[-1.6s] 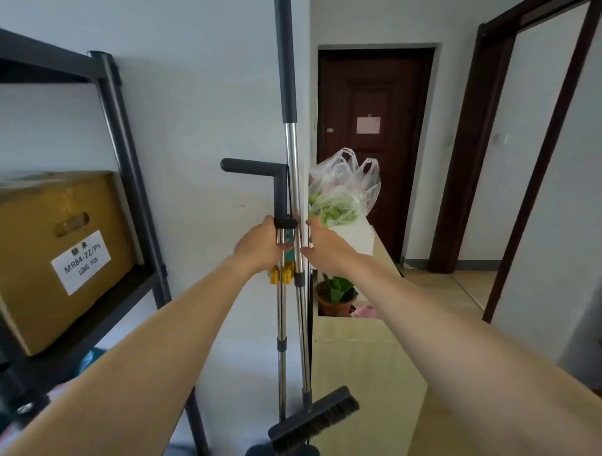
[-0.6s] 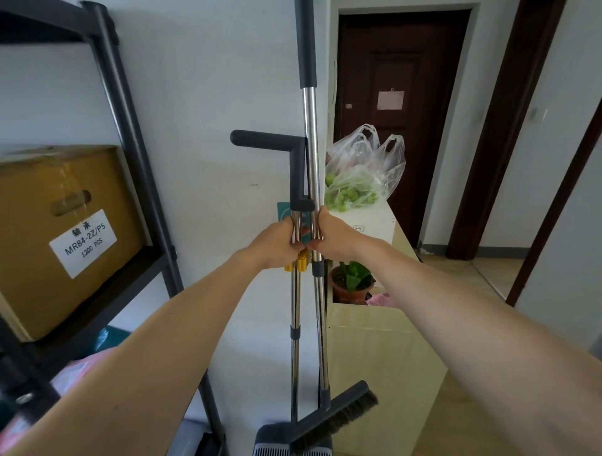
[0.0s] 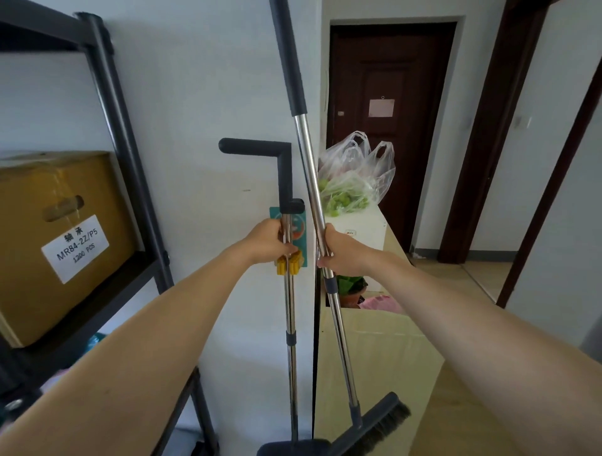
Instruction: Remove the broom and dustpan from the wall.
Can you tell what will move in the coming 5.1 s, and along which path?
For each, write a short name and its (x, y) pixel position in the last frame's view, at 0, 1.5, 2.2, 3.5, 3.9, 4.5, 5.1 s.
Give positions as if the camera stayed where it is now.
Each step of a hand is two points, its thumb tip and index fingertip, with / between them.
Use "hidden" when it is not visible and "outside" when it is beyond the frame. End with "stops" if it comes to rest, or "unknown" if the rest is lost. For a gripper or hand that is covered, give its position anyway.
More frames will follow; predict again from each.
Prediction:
grey broom with steel pole: (324, 249) (327, 332) outside hidden hidden hidden hidden
long-handled grey dustpan: (291, 338) outside outside hidden hidden hidden hidden
left hand: (298, 245)/(296, 233) (279, 316)/(276, 291) outside unknown
right hand: (318, 260)/(320, 237) (312, 340)/(311, 297) outside unknown

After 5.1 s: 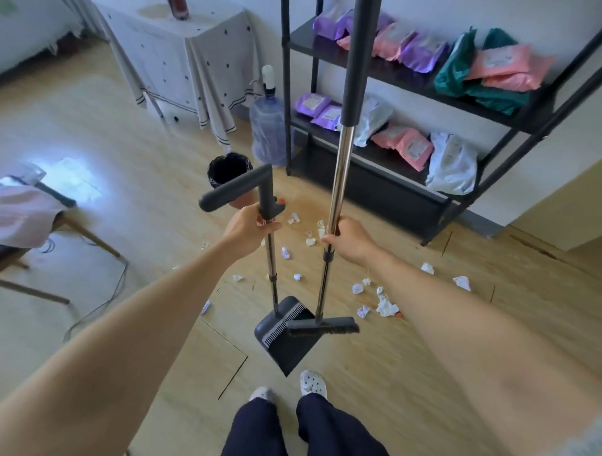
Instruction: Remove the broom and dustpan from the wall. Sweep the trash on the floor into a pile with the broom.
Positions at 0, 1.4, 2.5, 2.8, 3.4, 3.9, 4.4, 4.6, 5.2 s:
grey broom with steel pole: (330, 240) (260, 279) (253, 288) (253, 287) (257, 302) (310, 313) (408, 291) (445, 287) (516, 266)
long-handled grey dustpan: (273, 277) (245, 309) (237, 305) (231, 299) (265, 326) stops
left hand: (283, 224)/(277, 203) (221, 268)/(211, 260) (202, 292)/(199, 290) (219, 291)/(216, 289) (233, 281)/(234, 278) (286, 277)/(284, 276) (370, 265)/(368, 264) (399, 258)/(398, 257) (473, 216)/(470, 216)
right hand: (320, 236)/(328, 232) (257, 282)/(259, 278) (246, 290)/(250, 284) (256, 291)/(249, 279) (258, 294)/(257, 291) (308, 311)/(309, 311) (403, 291)/(407, 288) (439, 285)/(441, 284) (507, 265)/(514, 261)

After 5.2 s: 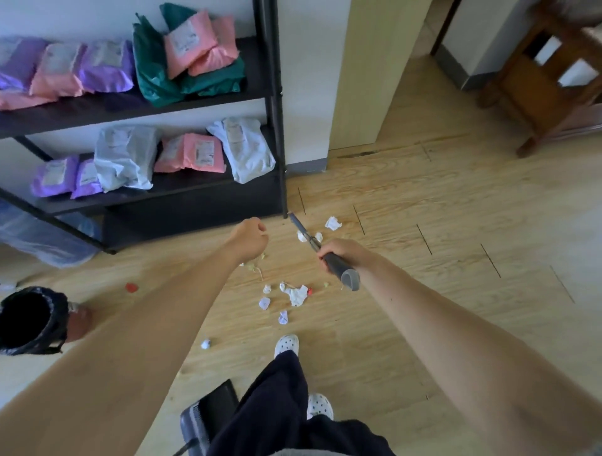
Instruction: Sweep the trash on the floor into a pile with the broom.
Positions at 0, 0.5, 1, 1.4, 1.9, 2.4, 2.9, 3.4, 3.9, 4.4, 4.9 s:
grey broom with steel pole: (325, 254) (351, 207) (366, 188) (356, 199) (315, 231) (267, 299) (301, 301) (333, 302) (271, 327) (210, 344) (220, 351)
crumpled white paper: (333, 223) (333, 223) (333, 223) (344, 175) (297, 202) (237, 261) hidden hidden hidden hidden hidden
crumpled white paper: (302, 236) (302, 236) (302, 236) (302, 236) (291, 212) (235, 263) (235, 273) (235, 273) (235, 273) hidden hidden
small crumpled white paper: (319, 237) (319, 237) (319, 237) (319, 237) (301, 207) hidden hidden hidden hidden hidden hidden
large crumpled white tissue: (297, 295) (297, 295) (297, 295) (297, 295) (297, 295) (297, 295) (297, 295) (297, 295) (258, 296) (201, 317) (248, 320)
crumpled lilac paper: (283, 317) (283, 317) (283, 317) (283, 317) (283, 317) (283, 317) (283, 317) (283, 317) (284, 316) (264, 322) (260, 324)
left hand: (263, 233)/(265, 229) (289, 187)/(289, 186) (313, 176)/(311, 177) (305, 187)/(306, 188) (265, 219)/(267, 219) (224, 279)/(228, 277) (242, 283)/(245, 279) (254, 294)/(258, 292) (229, 310)/(235, 306) (182, 327)/(188, 321) (171, 331)/(180, 323)
right hand: (319, 257)/(320, 252) (347, 210)/(350, 202) (365, 189)/(366, 185) (355, 205)/(350, 206) (316, 243)/(315, 242) (269, 313)/(267, 311) (303, 315)/(299, 314) (334, 308)/(331, 308) (269, 342)/(264, 340) (210, 356)/(205, 358) (216, 363)/(208, 367)

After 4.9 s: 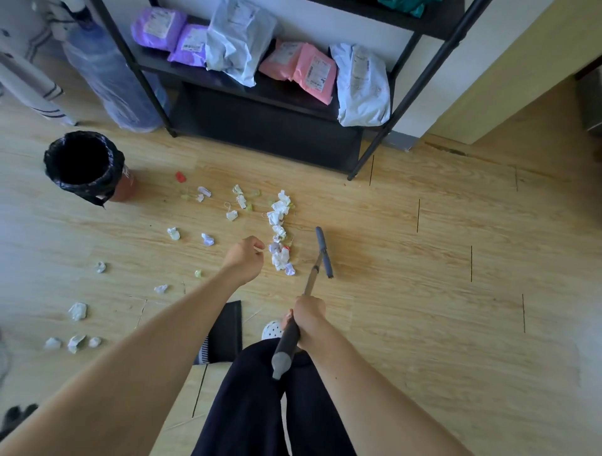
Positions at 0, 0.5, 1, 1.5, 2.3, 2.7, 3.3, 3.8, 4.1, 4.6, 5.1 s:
grey broom with steel pole: (307, 294) (270, 307) (321, 241) (325, 195) (290, 237) (227, 245) (183, 212) (160, 142) (168, 150) (214, 195) (257, 259)
small red scrap: (181, 177) (181, 177) (181, 177) (181, 177) (181, 177) (181, 177) (181, 177) (181, 177) (183, 186) (188, 211) (200, 267)
crumpled lilac paper: (208, 240) (208, 240) (208, 240) (208, 240) (208, 240) (208, 240) (208, 240) (208, 240) (208, 240) (208, 240) (198, 273)
crumpled white paper: (173, 233) (173, 233) (173, 233) (173, 233) (173, 233) (173, 233) (173, 233) (173, 233) (173, 233) (158, 235) (124, 288)
left hand: (256, 251)/(262, 246) (236, 264)/(243, 259) (242, 243)/(244, 234) (232, 235)/(232, 229) (187, 258)/(187, 249) (119, 283)/(121, 271) (96, 275)/(98, 267) (82, 204)/(86, 202) (82, 212)/(85, 211) (122, 244)/(125, 240) (130, 313)/(131, 302)
right hand: (296, 303)/(294, 305) (266, 316)/(262, 322) (314, 260)/(314, 257) (326, 204)/(329, 201) (297, 249)/(292, 253) (241, 260)/(235, 260) (198, 225)/(193, 220) (169, 151)/(174, 155) (180, 155)/(185, 161) (231, 194)/(230, 202) (278, 258)/(277, 263)

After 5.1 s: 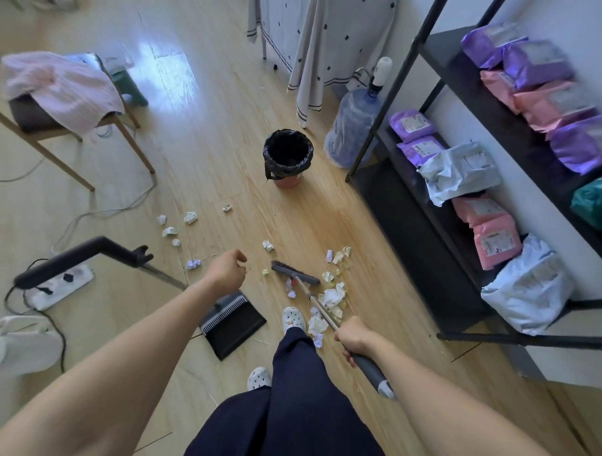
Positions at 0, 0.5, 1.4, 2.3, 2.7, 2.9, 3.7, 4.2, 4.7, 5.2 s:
grey broom with steel pole: (330, 321) (291, 280) (226, 171) (180, 173) (211, 178) (235, 182) (283, 201) (232, 208) (253, 210) (294, 199)
crumpled white paper: (191, 217) (191, 217) (191, 217) (191, 217) (190, 196) (211, 193) (265, 205) (262, 201) stops
crumpled white paper: (169, 231) (169, 231) (169, 231) (150, 166) hidden hidden hidden hidden hidden hidden
small white paper ball: (161, 219) (161, 219) (161, 219) (148, 155) hidden hidden hidden hidden hidden hidden
crumpled lilac paper: (193, 264) (193, 264) (193, 264) (193, 264) (193, 264) (193, 264) hidden hidden (212, 192) hidden
left hand: (238, 264)/(243, 258) (212, 254)/(218, 247) (189, 198)/(191, 197) (165, 217)/(162, 211) (178, 217)/(176, 210) (185, 216)/(183, 206) (204, 226)/(206, 219) (187, 229)/(189, 222) (193, 224)/(198, 221) (223, 197)/(228, 194)
right hand: (345, 338)/(340, 340) (295, 301)/(299, 297) (234, 180)/(235, 176) (184, 178)/(184, 172) (215, 185)/(216, 181) (239, 188)/(239, 183) (286, 207)/(290, 204) (236, 210)/(239, 209) (261, 216)/(261, 213) (299, 208)/(301, 203)

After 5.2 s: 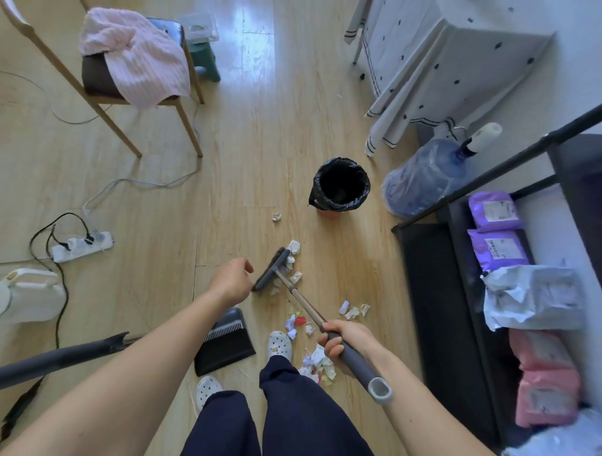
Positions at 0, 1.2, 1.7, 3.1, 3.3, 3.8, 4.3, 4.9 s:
grey broom with steel pole: (319, 320) (296, 265) (307, 380) (261, 390) (289, 408) outside outside outside
small red scrap: (300, 321) (300, 321) (300, 321) hidden hidden (300, 381) (316, 406) (316, 406)
crumpled lilac paper: hidden (284, 269) (260, 308) (255, 337) hidden hidden hidden hidden
left hand: (241, 276)/(249, 268) (231, 273)/(240, 265) (217, 319)/(235, 305) (196, 353)/(203, 338) (207, 352)/(220, 338) (271, 381)/(285, 375) (305, 396)/(319, 386) (298, 409)/(311, 399)
right hand: (322, 331)/(325, 334) (299, 276)/(294, 278) (310, 402)/(297, 405) (267, 413)/(256, 399) (299, 451)/(292, 423) outside outside outside

